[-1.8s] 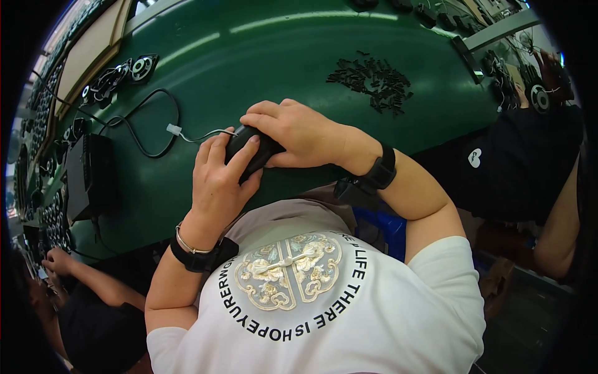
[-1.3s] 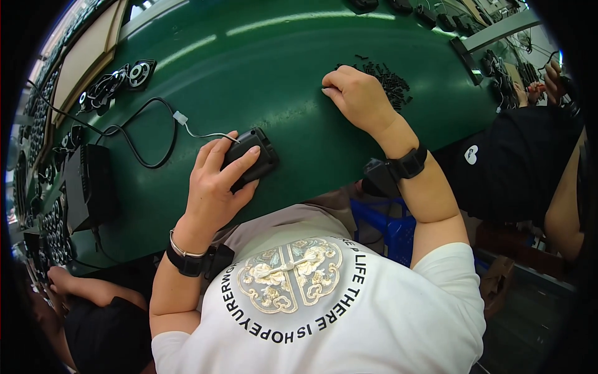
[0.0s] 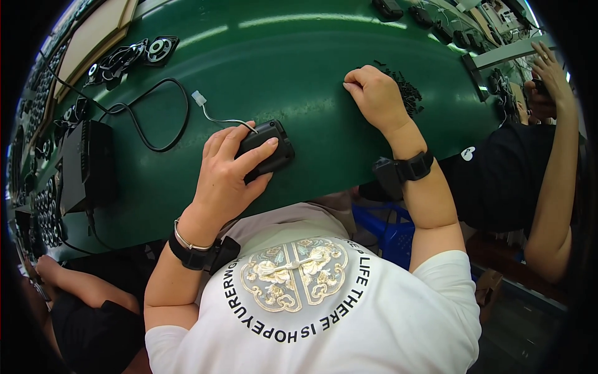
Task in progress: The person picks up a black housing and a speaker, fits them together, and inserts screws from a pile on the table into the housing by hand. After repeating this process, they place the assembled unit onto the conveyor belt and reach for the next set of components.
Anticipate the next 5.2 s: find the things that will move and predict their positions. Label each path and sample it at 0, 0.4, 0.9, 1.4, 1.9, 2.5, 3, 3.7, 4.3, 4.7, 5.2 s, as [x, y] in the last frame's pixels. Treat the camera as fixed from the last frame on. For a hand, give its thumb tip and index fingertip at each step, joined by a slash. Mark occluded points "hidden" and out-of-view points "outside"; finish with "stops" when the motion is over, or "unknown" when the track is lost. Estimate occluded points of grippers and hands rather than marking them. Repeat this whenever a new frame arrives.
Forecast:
small black screw: hidden [309, 139] [294, 153] hidden hidden hidden hidden hidden hidden hidden hidden
left hand: [261, 173]/[275, 143] [266, 173]/[280, 138] [268, 176]/[281, 142] [269, 170]/[279, 135] [276, 170]/[287, 137] [273, 165]/[281, 136] [270, 174]/[284, 143] [269, 174]/[282, 142] [278, 175]/[289, 145] [279, 178]/[285, 150] [278, 175]/[284, 153]
right hand: [350, 82]/[350, 78] [313, 138]/[310, 134] [301, 153]/[303, 147] [345, 81]/[349, 80] [301, 159]/[301, 156] [278, 163]/[274, 158] [373, 87]/[376, 82] [364, 80]/[365, 76] [271, 134]/[266, 128] [261, 135]/[255, 130] [263, 137]/[257, 132]

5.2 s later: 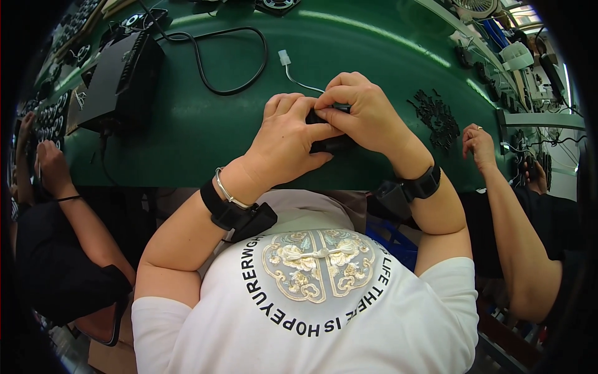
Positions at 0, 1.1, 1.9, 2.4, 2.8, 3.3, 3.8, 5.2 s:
assembled black speaker unit: [329, 128] [334, 124] [384, 10] [387, 5] [410, 7] stops
black plastic housing: outside outside outside outside outside outside [243, 88] [304, 122]
speaker on black front plate: [278, 4] [278, 4] [278, 4] [278, 4] [278, 4] [256, 4] [314, 109] hidden
left hand: [323, 153]/[338, 133] [305, 146]/[330, 120] [378, 32]/[385, 20] [383, 17]/[390, 13] [204, 3]/outside outside [231, 85]/[276, 41] [280, 59]/[296, 47]
right hand: [325, 112]/[321, 106] [396, 90]/[392, 81] [342, 112]/[342, 104] [352, 105]/[350, 96] [284, 26]/outside [248, 26]/[268, 5] [319, 136]/[316, 73] [304, 138]/[319, 85]

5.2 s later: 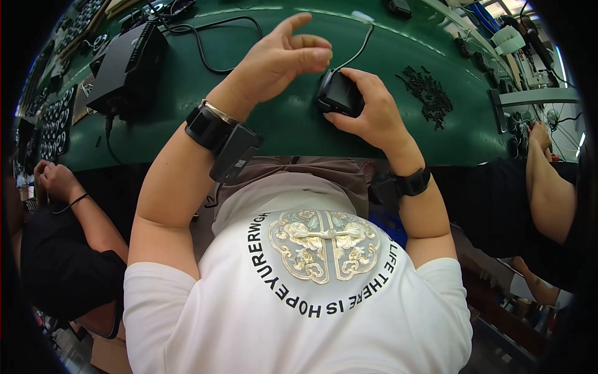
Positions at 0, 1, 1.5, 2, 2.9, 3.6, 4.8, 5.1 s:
black plastic housing: [340, 94] [346, 104] [344, 107] [321, 97] [318, 114] [309, 110] [318, 116] [318, 117]
left hand: [322, 47]/[330, 39] [326, 124]/[342, 58] [320, 125]/[346, 58] [317, 123]/[325, 97] [309, 140]/[323, 108] [300, 134]/[320, 105] [309, 141]/[330, 110] [307, 141]/[329, 112]
right hand: [333, 112]/[343, 69] [350, 128]/[341, 79] [346, 131]/[343, 81] [314, 126]/[332, 78] [335, 129]/[318, 86] [399, 81]/[402, 75] [394, 89]/[394, 88] [409, 92]/[411, 90]

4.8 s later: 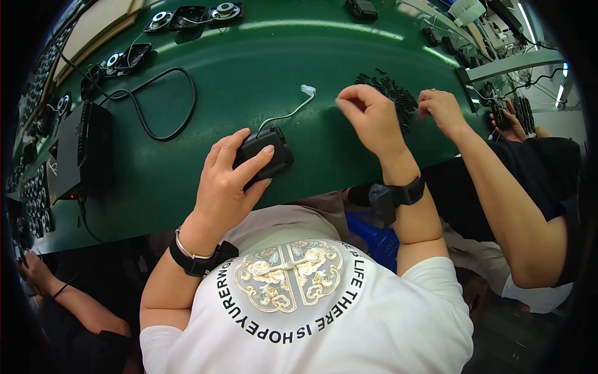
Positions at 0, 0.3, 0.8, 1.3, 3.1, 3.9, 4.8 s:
right hand: [340, 103]/[341, 101] [361, 96]/[363, 93] [299, 161]/[297, 157] [324, 134]/[325, 125] [374, 92]/[378, 89] [269, 172]/[268, 167] [342, 92]/[352, 90]

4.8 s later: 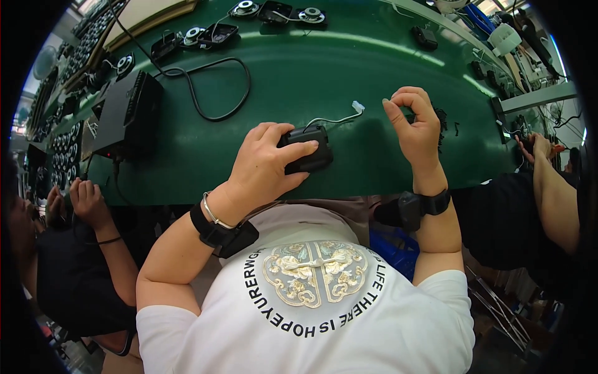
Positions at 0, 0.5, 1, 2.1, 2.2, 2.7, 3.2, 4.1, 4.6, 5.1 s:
black plastic housing: [306, 150] [348, 31] [365, 30] [379, 26] stops
black plastic housing: [220, 35] [220, 35] [220, 35] [218, 38] [221, 38] [222, 38] [257, 137] [299, 131] [311, 138] [315, 143]
speaker on black front plate: [245, 9] [245, 9] [245, 9] [237, 12] [243, 15] [241, 13] [305, 116] [284, 156] [292, 152] hidden
left hand: [297, 176]/[315, 148] [339, 48]/[350, 26] [362, 41]/[364, 26] [210, 61]/[216, 51] [215, 60]/[221, 48] [233, 61]/[225, 51] [259, 147]/[253, 136] [303, 96]/[311, 100] [305, 108]/[306, 93] [308, 105]/[307, 90]
right hand: [384, 105]/[393, 104] [378, 160]/[385, 160] [380, 165]/[387, 166] [260, 28]/[251, 6] [253, 29]/[246, 6] [247, 28]/[254, 1] [307, 139]/[322, 93] [318, 153]/[321, 86] [323, 153]/[318, 100] [322, 160]/[316, 112]

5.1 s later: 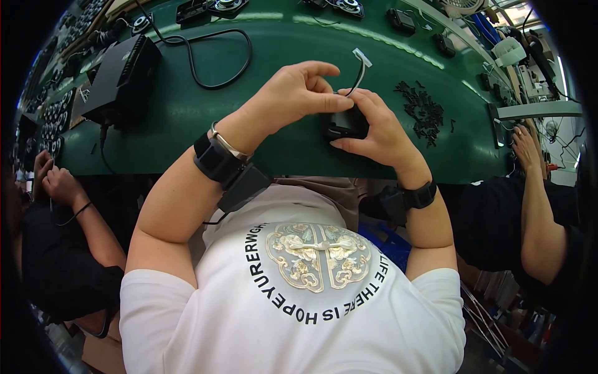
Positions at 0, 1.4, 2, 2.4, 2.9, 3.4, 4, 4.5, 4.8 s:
black plastic housing: [348, 122] [343, 126] [326, 129] [321, 135] [323, 131] [322, 129] [327, 130] stops
left hand: [341, 84]/[338, 69] [325, 143]/[342, 82] [327, 150]/[338, 121] [321, 157]/[336, 128] [313, 152]/[336, 123] [312, 151]/[337, 122] [320, 153]/[343, 124] [318, 154]/[344, 126] [314, 155]/[340, 126]
right hand: [341, 142]/[342, 93] [346, 149]/[347, 100] [330, 146]/[349, 107] [317, 114]/[319, 105] [406, 122]/[410, 119] [414, 130]/[416, 127] [346, 107]/[347, 103] [353, 115]/[351, 106] [418, 124]/[419, 119]

